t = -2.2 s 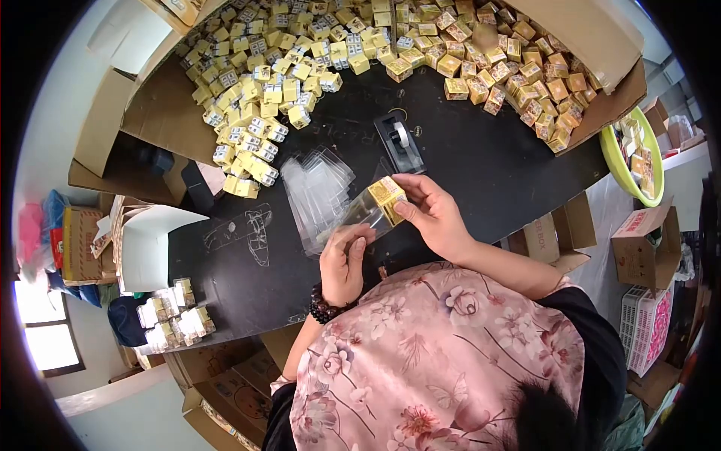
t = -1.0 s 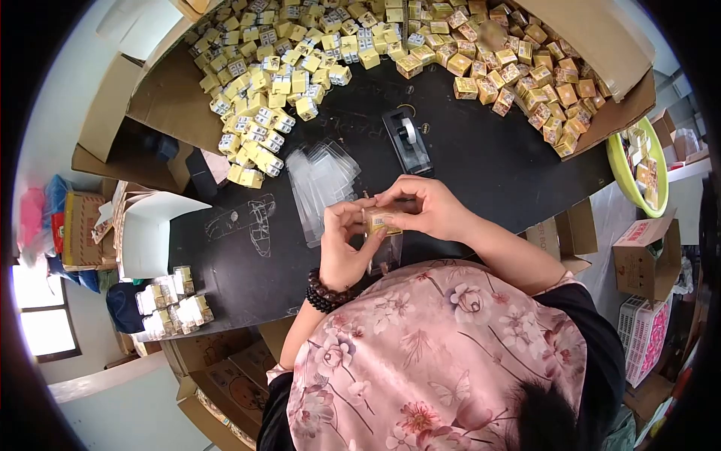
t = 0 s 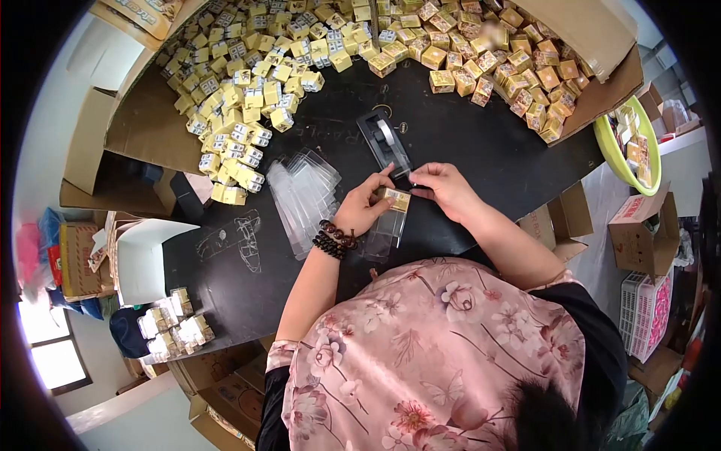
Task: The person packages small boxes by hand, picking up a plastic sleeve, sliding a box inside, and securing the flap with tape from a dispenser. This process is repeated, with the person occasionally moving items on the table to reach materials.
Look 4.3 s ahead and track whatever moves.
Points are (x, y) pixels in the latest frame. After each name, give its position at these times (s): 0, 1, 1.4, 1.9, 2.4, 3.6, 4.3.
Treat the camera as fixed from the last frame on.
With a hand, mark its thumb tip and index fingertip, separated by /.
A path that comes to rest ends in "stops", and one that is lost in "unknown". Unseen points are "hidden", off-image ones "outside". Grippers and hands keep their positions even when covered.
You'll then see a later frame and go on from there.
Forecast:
clear plastic sleeve: (388, 220) (331, 255) (311, 297) (294, 234) (343, 247) (367, 252) (379, 255)
small orange-yellow box: (394, 201) (310, 242) (303, 241) (293, 239) (342, 260) (378, 273) (383, 276)
small pale yellow box: (282, 118) (282, 118) (281, 127) (314, 209) (344, 237) (364, 251) (377, 245)
left hand: (391, 201)/(392, 190) (303, 249)/(296, 242) (313, 332)/(313, 304) (310, 244)/(273, 210) (364, 253)/(325, 212) (335, 235)/(369, 217) (383, 261)/(377, 221)
right hand: (411, 174)/(411, 176) (306, 201)/(315, 185) (288, 129)/(277, 123) (324, 196)/(313, 194) (365, 246)/(365, 225) (374, 253)/(363, 233) (377, 234)/(373, 231)

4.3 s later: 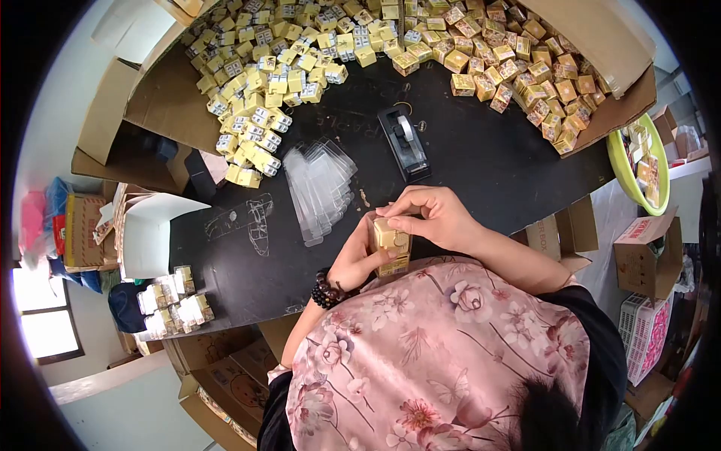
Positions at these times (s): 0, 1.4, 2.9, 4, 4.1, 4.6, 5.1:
clear plastic sleeve: (391, 245) (396, 194) (183, 273) (188, 282) stops
small orange-yellow box: (393, 265) (397, 204) hidden hidden hidden hidden hidden
small pale yellow box: (390, 235) (396, 189) (187, 269) hidden hidden hidden hidden
clear plastic sleeve: hidden hidden hidden (354, 215) (362, 228) (394, 239) (408, 249)
left hand: (394, 251)/(391, 212) (395, 192)/(392, 167) (197, 265)/(175, 259) (350, 216)/(317, 187) (351, 227)/(326, 203) (381, 249)/(376, 244) (384, 272)/(396, 260)
right hand: (392, 223)/(388, 219) (414, 195)/(413, 202) (427, 209)/(429, 207) (361, 214)/(359, 220) (367, 224)/(367, 224) (400, 257)/(379, 252) (495, 104)/(511, 86)

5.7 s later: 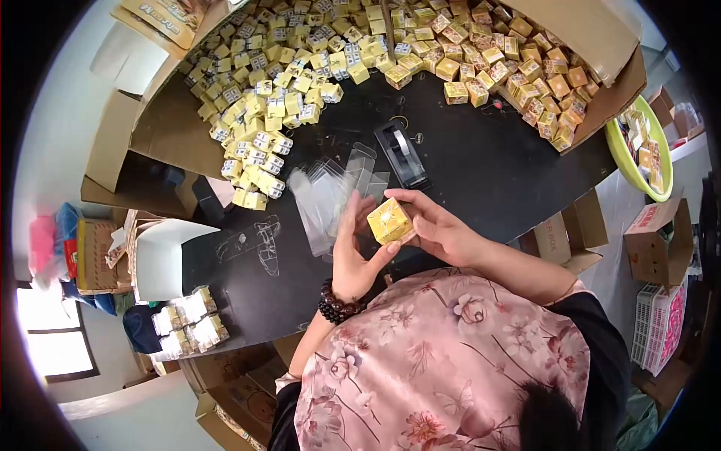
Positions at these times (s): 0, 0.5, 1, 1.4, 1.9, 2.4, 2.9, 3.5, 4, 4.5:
clear plastic sleeve: (360, 197) (352, 209) (364, 218) (369, 204) (374, 239) (381, 245) (390, 242) (404, 225) (399, 218) (370, 229)
small orange-yellow box: (389, 221) (381, 230) (387, 205) (371, 205) (374, 236) (382, 230) (392, 224) (408, 209) (404, 208) (374, 217)
left hand: (398, 247)/(356, 190) (381, 249)/(344, 203) (361, 245)/(361, 220) (364, 244)/(367, 227) (372, 251)/(357, 216) (384, 241)/(357, 213) (389, 233)/(385, 211) (409, 217)/(407, 199) (404, 225)/(411, 211) (371, 241)/(373, 225)
right hand: (411, 215)/(387, 198) (381, 249)/(371, 217) (395, 218)/(384, 190) (392, 209)/(393, 180) (382, 235)/(373, 217) (383, 226)/(379, 220) (411, 205)/(405, 204) (424, 189)/(424, 191) (419, 205)/(418, 213) (384, 222)/(394, 233)

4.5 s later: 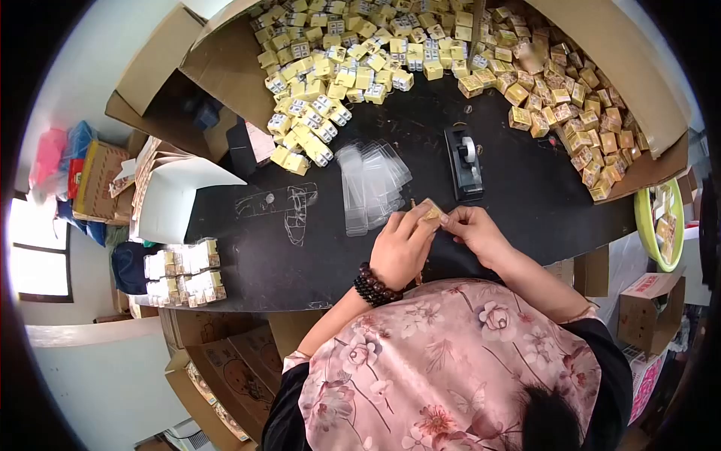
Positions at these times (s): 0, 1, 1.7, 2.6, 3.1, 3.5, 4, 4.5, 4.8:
clear plastic sleeve: (426, 223) (313, 256) (399, 230) (403, 238) (417, 244) (420, 255) (434, 257) (436, 256) (442, 259)
small orange-yellow box: (431, 212) (315, 267) (382, 233) (400, 250) (417, 258) (428, 274) (439, 277) stops
small pale yellow box: (320, 153) (329, 164) (423, 227) (404, 229) (418, 238) (414, 249) (431, 249) (435, 245) (442, 250)
left hand: (426, 236)/(436, 220) (329, 269)/(303, 245) (385, 244)/(397, 211) (419, 256)/(394, 208) (426, 271)/(416, 216) (401, 228)/(429, 213) (407, 226)/(435, 221) (441, 262)/(440, 221) (432, 239)/(448, 228)
right hand: (439, 220)/(445, 233) (338, 155)/(326, 154) (430, 194)/(413, 206) (425, 243)/(421, 232) (435, 232)/(434, 228) (436, 258)/(429, 233) (444, 246)/(447, 233) (446, 232)/(438, 226) (459, 242)/(448, 239)

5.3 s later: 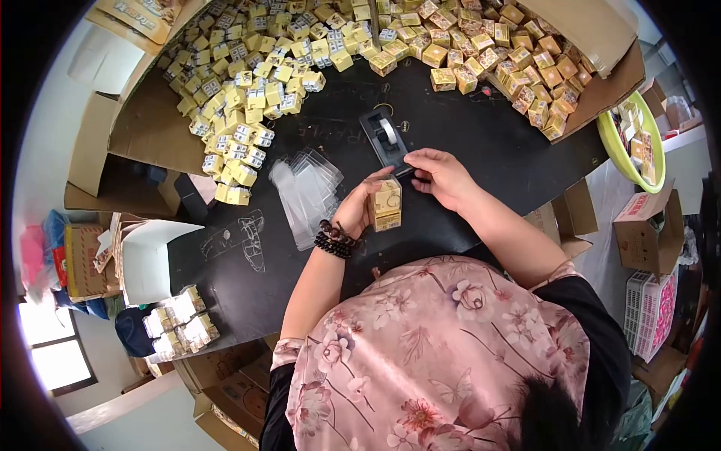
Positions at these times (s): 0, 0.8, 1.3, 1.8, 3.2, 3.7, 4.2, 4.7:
clear plastic sleeve: (385, 204) (374, 215) (307, 245) (233, 300) stops
small orange-yellow box: (386, 220) (378, 231) (317, 258) (235, 309) stops
small pale yellow box: (385, 196) (372, 205) (301, 234) (230, 292) stops
clear plastic sleeve: hidden hidden hidden hidden (371, 247) (405, 259) (408, 245) (403, 228)
small orange-yellow box: (553, 130) (553, 130) (553, 130) (553, 130) (553, 130) (553, 130) (553, 130) (543, 147)
left hand: (376, 180)/(391, 170) (366, 201)/(372, 179) (265, 234)/(304, 215) (267, 242)/(242, 240) (360, 251)/(359, 248) (390, 267)/(392, 261) (398, 276)/(401, 269) (379, 250)/(386, 229)
right hand: (408, 160)/(407, 161) (385, 206)/(397, 220) (363, 223)/(372, 229) (354, 240)/(361, 243) (372, 246)/(358, 235) (402, 262)/(384, 245) (452, 168)/(453, 136) (541, 147)/(554, 127)

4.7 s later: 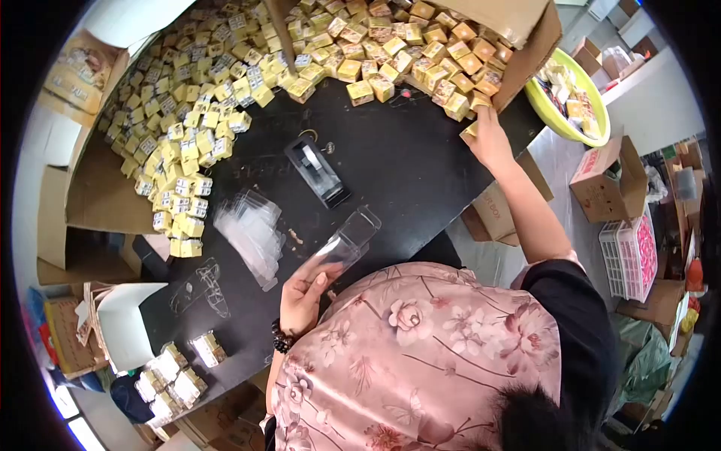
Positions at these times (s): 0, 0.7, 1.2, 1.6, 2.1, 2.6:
clear plastic sleeve: (341, 248) (301, 259) (298, 241) (297, 248) (310, 272) (313, 274)
small orange-yellow box: (471, 133) (325, 239) (304, 235) (297, 242) (307, 260) (311, 260)
left hand: (321, 275)/(326, 253) (301, 281)/(311, 273) (301, 276)/(302, 262) (298, 286)/(283, 262) (309, 268)/(281, 249) (312, 268)/(294, 248)
right hand: (469, 134)/(478, 110) (333, 249)/(320, 218) (319, 249)/(302, 218) (316, 245)/(305, 218) (312, 251)/(303, 240) (317, 247)/(306, 247)

